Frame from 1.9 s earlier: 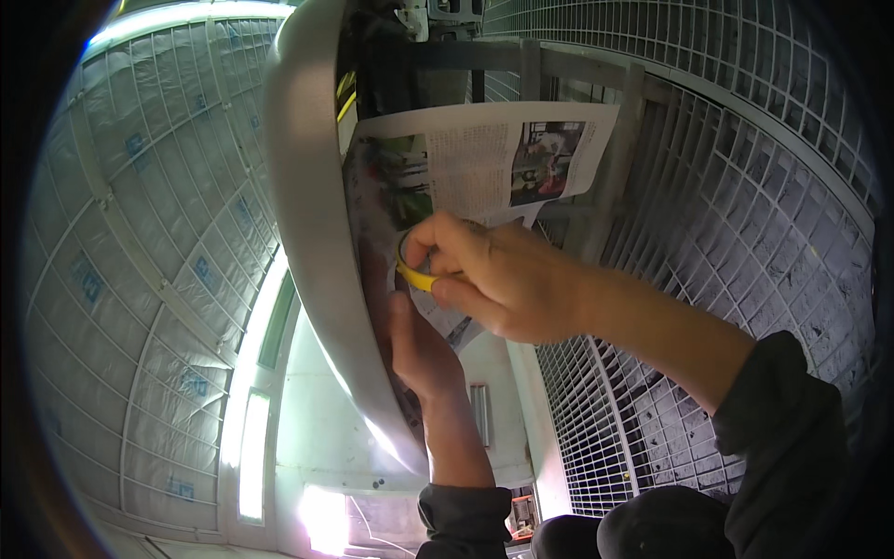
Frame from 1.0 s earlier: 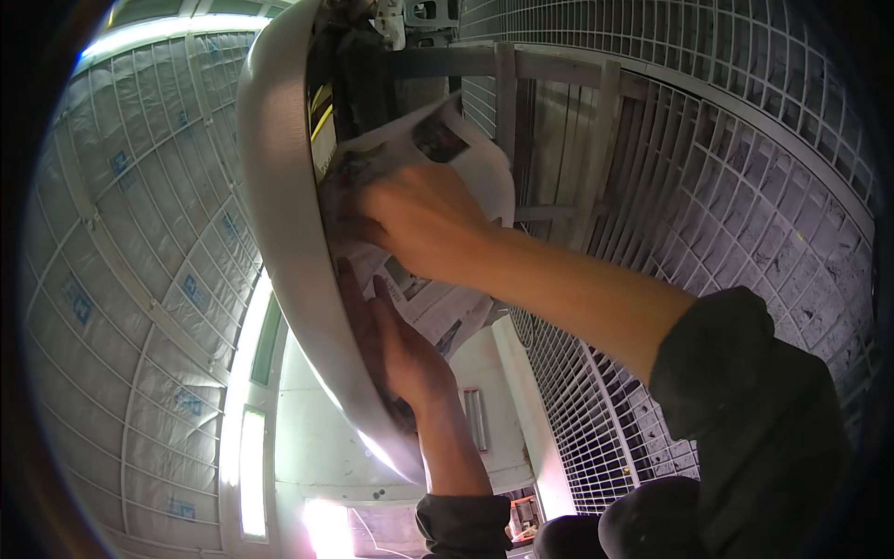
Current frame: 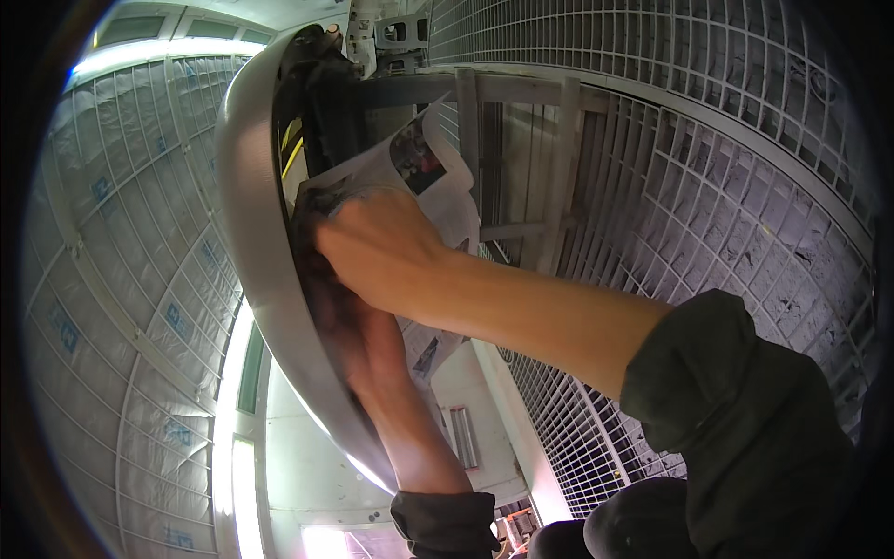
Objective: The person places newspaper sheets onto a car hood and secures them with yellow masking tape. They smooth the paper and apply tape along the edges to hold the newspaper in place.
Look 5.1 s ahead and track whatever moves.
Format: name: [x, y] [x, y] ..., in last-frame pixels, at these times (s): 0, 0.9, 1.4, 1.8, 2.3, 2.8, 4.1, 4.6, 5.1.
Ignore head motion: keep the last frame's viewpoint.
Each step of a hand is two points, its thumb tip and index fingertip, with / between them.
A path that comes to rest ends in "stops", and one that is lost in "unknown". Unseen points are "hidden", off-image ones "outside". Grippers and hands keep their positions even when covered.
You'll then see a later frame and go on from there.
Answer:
yellow masking tape roll: hidden [519, 316] [602, 378] [618, 398] outside [431, 525] [356, 243] [330, 286] [347, 396]
newspaper sheet with several color photos: [426, 217] [412, 260] [407, 283] [391, 352] [339, 421] hidden hidden hidden hidden
newspaper sheet with red masthead: hidden hidden hidden hidden hidden [323, 391] [375, 265] [355, 297] [397, 420]
left hand: [308, 278]/[302, 241] [302, 251]/[291, 224] [370, 410]/[345, 387] [425, 445]/[419, 436] [486, 475]/[481, 471] [484, 481]/[499, 459] [467, 505]/[483, 506] [427, 502]/[434, 507] [403, 428]/[409, 423]
right hand: [338, 252]/[336, 240] [497, 274]/[489, 287] [589, 357]/[574, 351] [619, 401]/[604, 379] outside [416, 555]/outside [374, 253]/[371, 250] [341, 293]/[345, 289] [373, 418]/[374, 400]

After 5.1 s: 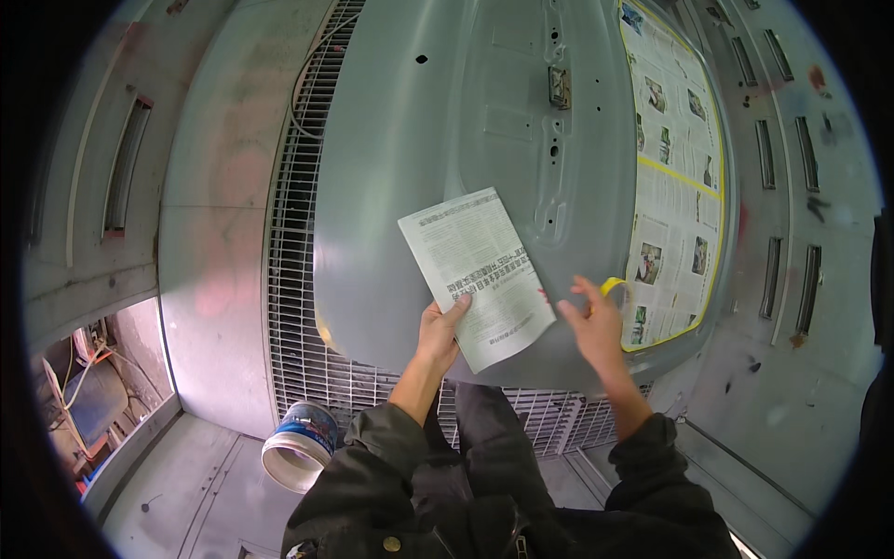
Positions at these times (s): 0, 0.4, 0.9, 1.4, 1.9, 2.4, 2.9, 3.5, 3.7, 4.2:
yellow masking tape roll: [613, 296] [546, 304] [555, 293] [643, 273] [773, 237] [687, 357] [577, 280] [807, 213] [823, 217] [699, 182]
newspaper sheet with red masthead: [476, 278] [479, 290] [492, 298] [685, 245] [694, 229] [633, 367] [506, 242] [714, 220] [776, 246] hidden
cream magazine booklet: hidden hidden [442, 267] [503, 222] [485, 195] stops
left hand: [464, 290]/[474, 286] [453, 297]/[484, 303] [469, 309]/[477, 310] [465, 224]/[464, 221] [630, 264]/[632, 179] [583, 219]/[545, 212] [365, 197]/[386, 202] unknown
right hand: [554, 310]/[570, 284] [497, 315]/[508, 304] [519, 303]/[526, 303] [754, 263]/[738, 246] [711, 256]/[723, 247] [634, 367]/[663, 310] [519, 267]/[528, 260] [764, 242]/[766, 235] [791, 242]/[794, 232] [659, 174]/[666, 173]

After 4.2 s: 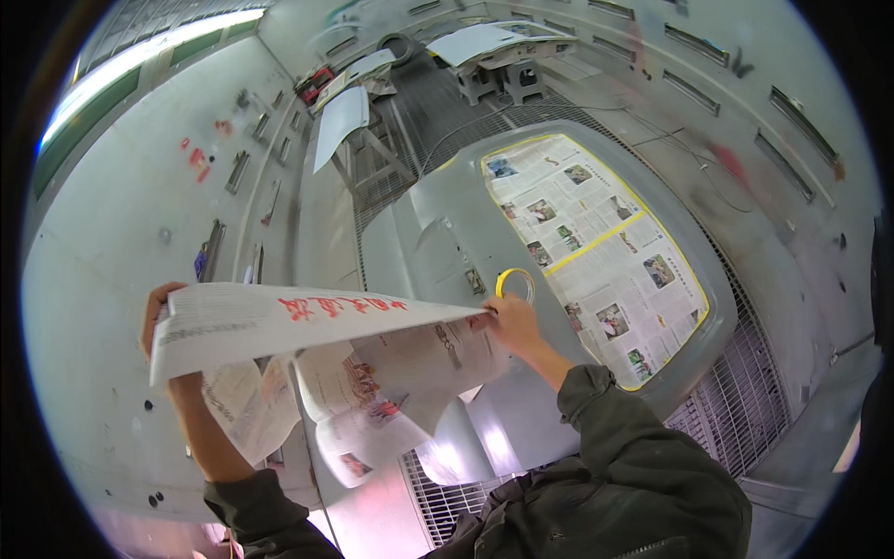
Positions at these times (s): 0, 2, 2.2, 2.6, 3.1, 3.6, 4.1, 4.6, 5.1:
yellow masking tape roll: [514, 289] [558, 244] [555, 252] [541, 306] [473, 452] [468, 510] [501, 474] [459, 433] [441, 373]
newspaper sheet with red masthead: [328, 328] [422, 322] [426, 336] [448, 347] [420, 443] [353, 482] [300, 457] [253, 414] [228, 353]
newspaper sheet with red and blue photo: hidden hidden hidden hidden [469, 355] [469, 355] [469, 355] [458, 358] [456, 320]
left hand: [178, 303]/[179, 289] [308, 402]/[304, 393] [316, 399]/[316, 394] [352, 420]/[352, 408] [279, 474]/[277, 461] [242, 489]/[238, 474] [165, 460]/[164, 453] [149, 407]/[148, 400] [175, 313]/[176, 306]
right hand: [482, 314]/[488, 308] [548, 265]/[548, 261] [551, 269]/[549, 265] [543, 345]/[524, 323] [453, 507]/[447, 459] [443, 534]/[439, 521] [478, 476]/[486, 467] [471, 407]/[466, 414] [454, 347]/[452, 351]

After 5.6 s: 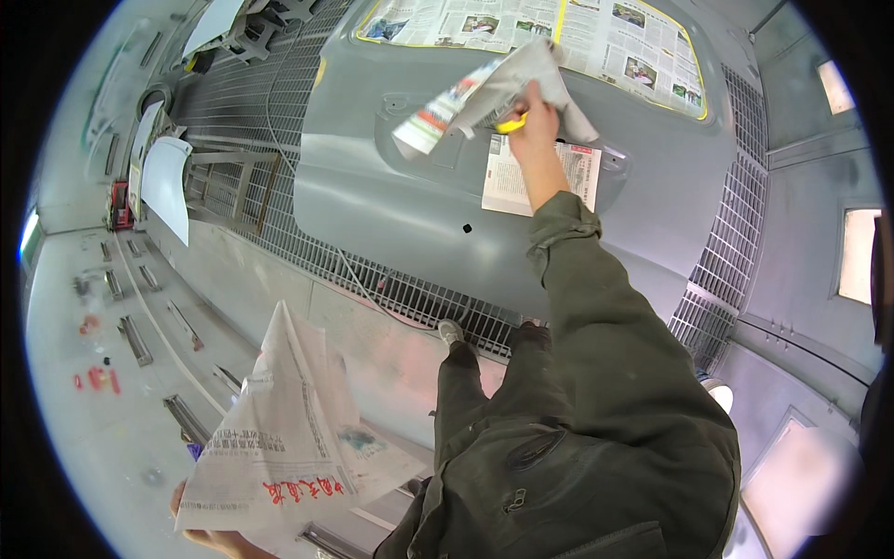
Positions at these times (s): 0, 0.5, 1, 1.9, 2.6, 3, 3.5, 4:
yellow masking tape roll: [511, 120] [431, 296] [371, 371] [582, 29] [432, 327] [518, 347] [649, 309] [663, 298]
newspaper sheet with red masthead: [286, 440] [268, 350] [257, 325] [333, 314] [373, 330] [360, 317] [466, 287] [480, 280]
newspaper sheet with red and blue photo: [496, 95] [466, 137] [466, 137] [497, 11] [557, 77] stops
left hand: [192, 498]/[185, 486] [189, 356]/[184, 341] [184, 295]/[182, 285] [254, 362]/[256, 351] [293, 362]/[298, 354] [228, 269]/[229, 264] [362, 213]/[353, 213] [376, 209]/[368, 206]
right hand: [527, 88]/[524, 98] [389, 330]/[400, 285] [336, 398]/[350, 363] [535, 33]/[540, 26] [409, 354]/[404, 342] [481, 350]/[484, 346] [609, 303]/[618, 301] [625, 291]/[637, 290]

